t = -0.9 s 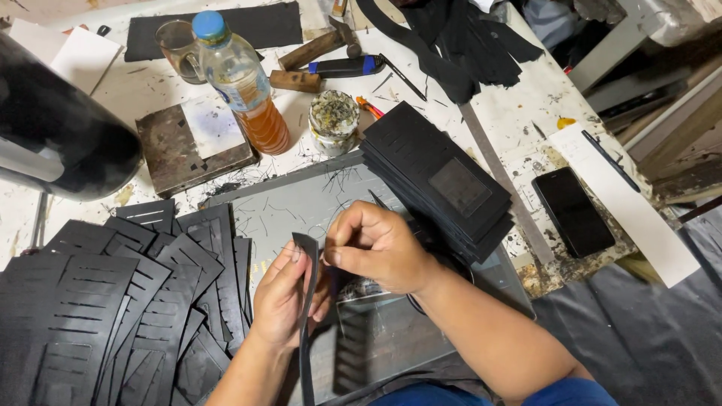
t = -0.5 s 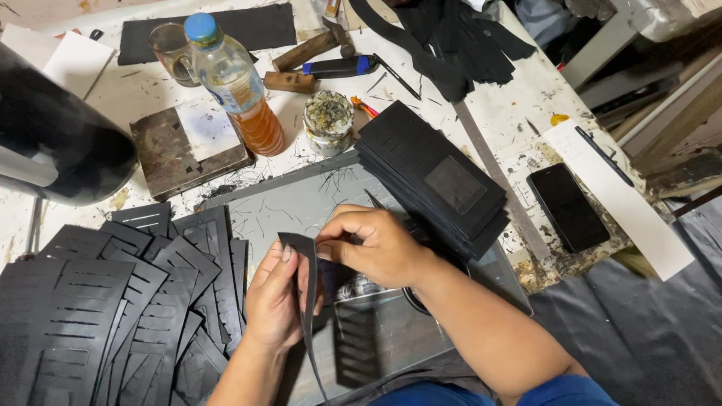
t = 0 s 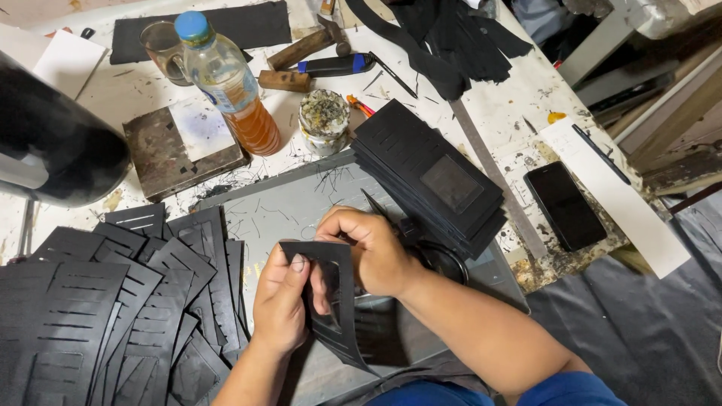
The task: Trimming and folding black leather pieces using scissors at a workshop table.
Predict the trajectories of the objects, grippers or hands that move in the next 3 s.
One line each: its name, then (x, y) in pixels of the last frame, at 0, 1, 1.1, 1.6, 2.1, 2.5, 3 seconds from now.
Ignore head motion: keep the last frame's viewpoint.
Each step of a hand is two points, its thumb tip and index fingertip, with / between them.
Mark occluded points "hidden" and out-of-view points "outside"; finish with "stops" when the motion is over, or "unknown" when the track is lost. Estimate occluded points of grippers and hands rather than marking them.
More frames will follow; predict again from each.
black leather piece with card slots and window: (332, 307) (333, 305) (332, 303) (331, 313) (329, 309) (305, 308) (292, 295)
left hand: (302, 258)/(313, 264) (292, 246)/(303, 241) (293, 244)/(305, 241) (293, 240)/(309, 248) (308, 243)/(306, 231) (286, 256)/(321, 219) (259, 246)/(303, 227)
right hand: (317, 243)/(325, 250) (309, 246)/(318, 229) (309, 249)/(322, 235) (298, 250)/(316, 248) (310, 242)/(330, 244) (317, 231)/(325, 232) (311, 231)/(310, 222)

